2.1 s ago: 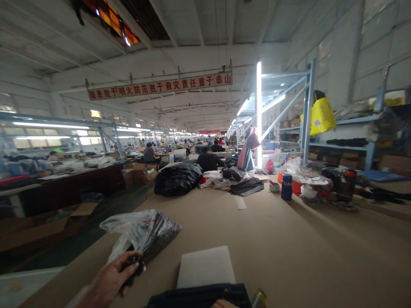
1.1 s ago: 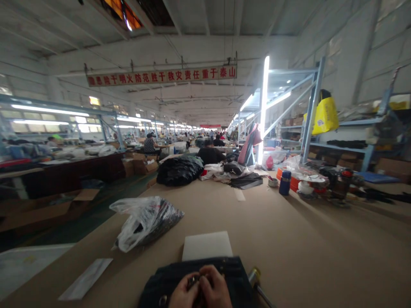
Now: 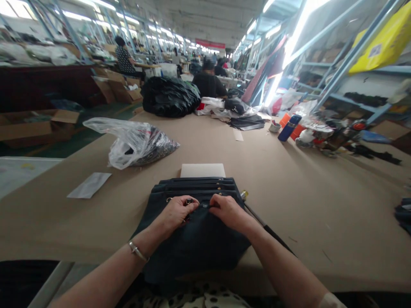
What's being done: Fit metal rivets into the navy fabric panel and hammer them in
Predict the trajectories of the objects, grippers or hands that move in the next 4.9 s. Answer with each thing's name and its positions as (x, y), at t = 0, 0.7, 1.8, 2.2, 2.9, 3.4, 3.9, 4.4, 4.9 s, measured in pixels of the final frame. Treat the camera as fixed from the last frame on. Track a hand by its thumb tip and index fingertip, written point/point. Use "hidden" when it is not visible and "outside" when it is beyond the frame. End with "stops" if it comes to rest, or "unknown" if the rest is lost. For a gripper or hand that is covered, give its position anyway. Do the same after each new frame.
handful of small metal fittings: (189, 206) (210, 171) (210, 172) (209, 172) (208, 178) (211, 178) (210, 178) (207, 177) (203, 190)
left hand: (202, 203)/(199, 205) (217, 176)/(214, 176) (213, 179)/(210, 179) (217, 180)/(219, 176) (217, 180)/(212, 182) (212, 182)/(211, 184) (210, 183)/(209, 186) (210, 183)/(212, 183) (215, 182)/(211, 186)
right hand: (211, 210)/(211, 208) (220, 175)/(217, 175) (224, 181)/(220, 181) (213, 174)/(211, 174) (217, 176)/(218, 177) (221, 183)/(218, 183) (222, 186)/(218, 185) (210, 179)/(209, 178) (215, 182)/(218, 182)

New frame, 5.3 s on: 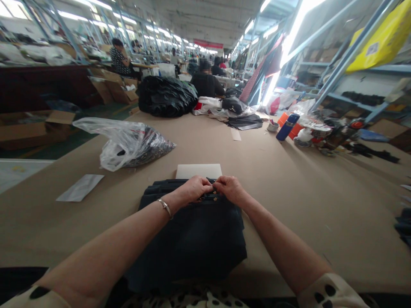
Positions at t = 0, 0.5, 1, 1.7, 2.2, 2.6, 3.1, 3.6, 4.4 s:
handful of small metal fittings: (205, 193) (208, 188) (209, 188) (201, 190) (199, 192) (201, 195) (203, 202) (208, 196) (205, 199)
left hand: (214, 189)/(211, 193) (210, 191)/(208, 194) (209, 191)/(207, 195) (206, 187)/(205, 190) (206, 181)/(206, 185) (211, 184)/(210, 189) (216, 186)/(212, 195) (212, 195)/(209, 198) (213, 193)/(209, 198)
right hand: (214, 185)/(214, 189) (217, 190)/(213, 191) (219, 192)/(216, 192) (208, 192)/(207, 192) (203, 194)/(204, 187) (205, 194)/(204, 192) (217, 190)/(214, 191) (219, 196)/(215, 196) (217, 195)/(214, 196)

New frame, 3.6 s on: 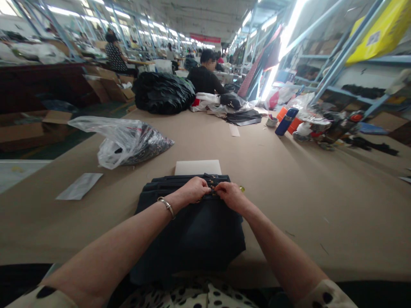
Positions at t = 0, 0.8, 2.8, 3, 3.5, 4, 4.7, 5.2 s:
yellow-faced mallet with black grip: (242, 189) (242, 189) (242, 189) (242, 189) (258, 217) (249, 206) (234, 188) (227, 199)
right hand: (218, 192)/(214, 192) (215, 190)/(213, 191) (211, 199)/(209, 199) (220, 197)/(218, 198) (272, 236)/(270, 222) unknown

